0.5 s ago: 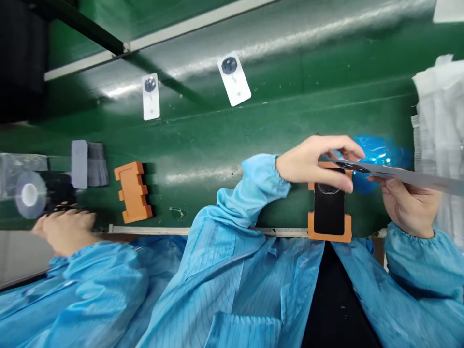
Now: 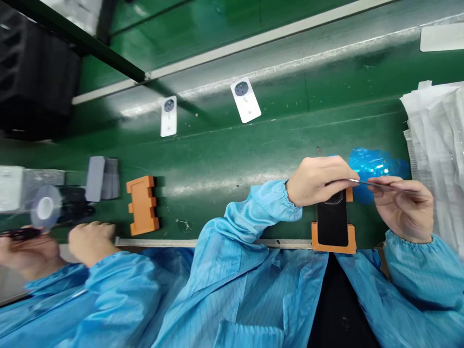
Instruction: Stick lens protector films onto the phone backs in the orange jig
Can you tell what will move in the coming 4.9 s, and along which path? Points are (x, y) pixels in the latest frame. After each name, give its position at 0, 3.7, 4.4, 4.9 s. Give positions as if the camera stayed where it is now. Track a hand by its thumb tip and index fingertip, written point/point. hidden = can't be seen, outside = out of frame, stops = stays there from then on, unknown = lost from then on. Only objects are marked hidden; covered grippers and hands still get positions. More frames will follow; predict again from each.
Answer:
white phone back cover: (384, 186) (411, 58) stops
white phone back cover: (246, 100) (338, 104) (369, 106) (398, 130)
left hand: (359, 183)/(358, 183) (355, 108)/(353, 105) (391, 126)/(387, 132) (392, 139)/(408, 145)
right hand: (392, 196)/(397, 186) (333, 208)/(323, 199) (387, 154)/(393, 148) (396, 144)/(400, 148)

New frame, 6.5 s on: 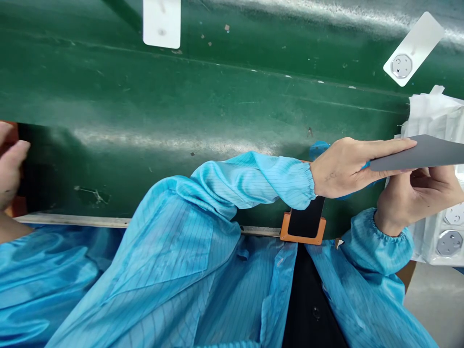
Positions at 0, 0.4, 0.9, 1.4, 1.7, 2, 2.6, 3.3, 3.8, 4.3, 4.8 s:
white phone back cover: (420, 153) (424, 168) (396, 110) (322, 152) (315, 221) (313, 219) (309, 213) stops
blue backing film: hidden hidden (403, 151) (365, 185) hidden hidden hidden hidden hidden hidden hidden
left hand: (404, 167)/(426, 157) (392, 169)/(425, 158) (394, 118)/(392, 128) (313, 167)/(334, 147) (303, 223)/(324, 207) (300, 216)/(315, 201) (292, 211)/(309, 197) (317, 175)/(312, 166) (321, 179)/(309, 171) (322, 176)/(308, 170) (320, 180)/(309, 169)
right hand: (402, 155)/(398, 164) (394, 157)/(399, 171) (403, 167)/(400, 166) (373, 186)/(375, 189) (336, 218)/(330, 206) (332, 216)/(322, 205) (322, 213)/(316, 193) (322, 219)/(315, 199) (320, 220)/(313, 197) (324, 219)/(315, 197) (324, 220)/(314, 199)

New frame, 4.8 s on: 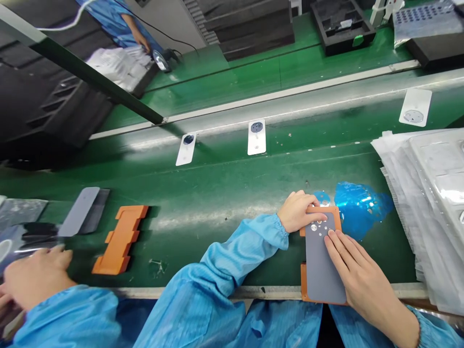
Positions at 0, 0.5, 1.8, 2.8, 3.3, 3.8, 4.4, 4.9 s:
white phone back cover: (323, 258) (388, 160) (347, 121) (360, 126) stops
round silver lens protector: hidden hidden (330, 127) (344, 130) stops
round silver lens protector: hidden hidden hidden outside (326, 226) (320, 228) stops
left hand: (328, 221)/(316, 212) (343, 175)/(342, 154) (351, 261)/(348, 234) (350, 253)/(358, 239) (310, 207)/(329, 202) (327, 224)/(336, 216) unknown
right hand: (343, 265)/(325, 241) (388, 173)/(375, 160) (332, 126)/(343, 129) outside (340, 242)/(330, 233) (329, 246)/(316, 237) (330, 247)/(316, 239) (326, 245)/(317, 239)

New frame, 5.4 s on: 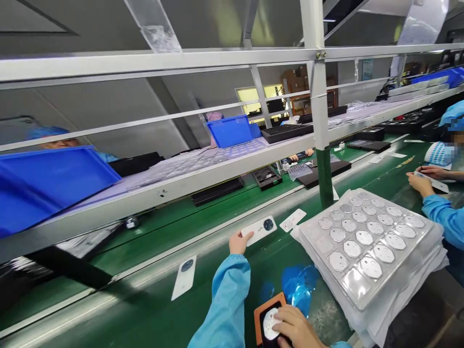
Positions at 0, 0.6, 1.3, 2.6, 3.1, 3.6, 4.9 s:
white phone back cover: (257, 230) (264, 337) (236, 342) (204, 327) (218, 316) (238, 346) outside
blue backing film: hidden hidden hidden (272, 312) (303, 295) hidden hidden
left hand: (256, 230)/(251, 232) (268, 326)/outside (250, 321)/(253, 322) (249, 330)/(265, 310) (231, 316)/(241, 304) outside/(281, 335) outside
right hand: (279, 343)/(264, 334) outside (273, 312)/(275, 297) (264, 306)/(259, 307) (307, 284)/(309, 287) (294, 339)/(277, 335) outside/(280, 334)

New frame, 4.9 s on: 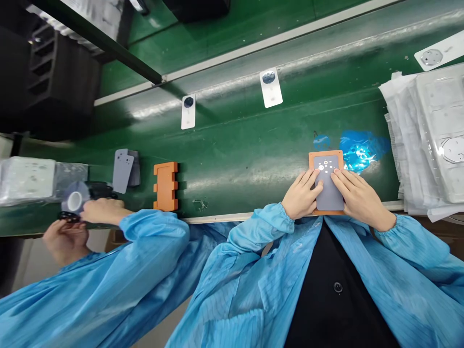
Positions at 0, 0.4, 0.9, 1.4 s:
white phone back cover: (328, 184) (336, 186) (380, 183) (380, 174)
left hand: (315, 198)/(323, 184) (322, 187)/(321, 163) (338, 182)/(343, 179) (340, 181)/(330, 179)
right hand: (345, 196)/(330, 176) (349, 192)/(334, 182) (351, 183)/(356, 180) (346, 178)/(352, 179)

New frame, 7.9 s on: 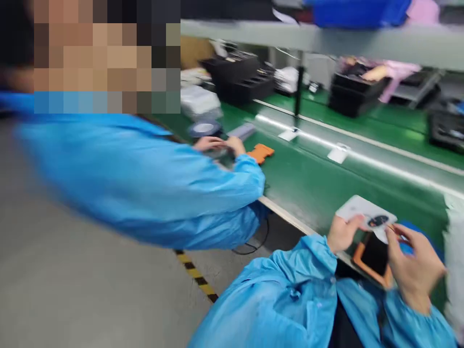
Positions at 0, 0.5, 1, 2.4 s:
white phone back cover: (366, 214) (380, 220) (379, 211) (406, 221)
left hand: (372, 213)/(372, 220) (382, 221)/(386, 224) (384, 214)/(385, 215) (401, 231)/(403, 220)

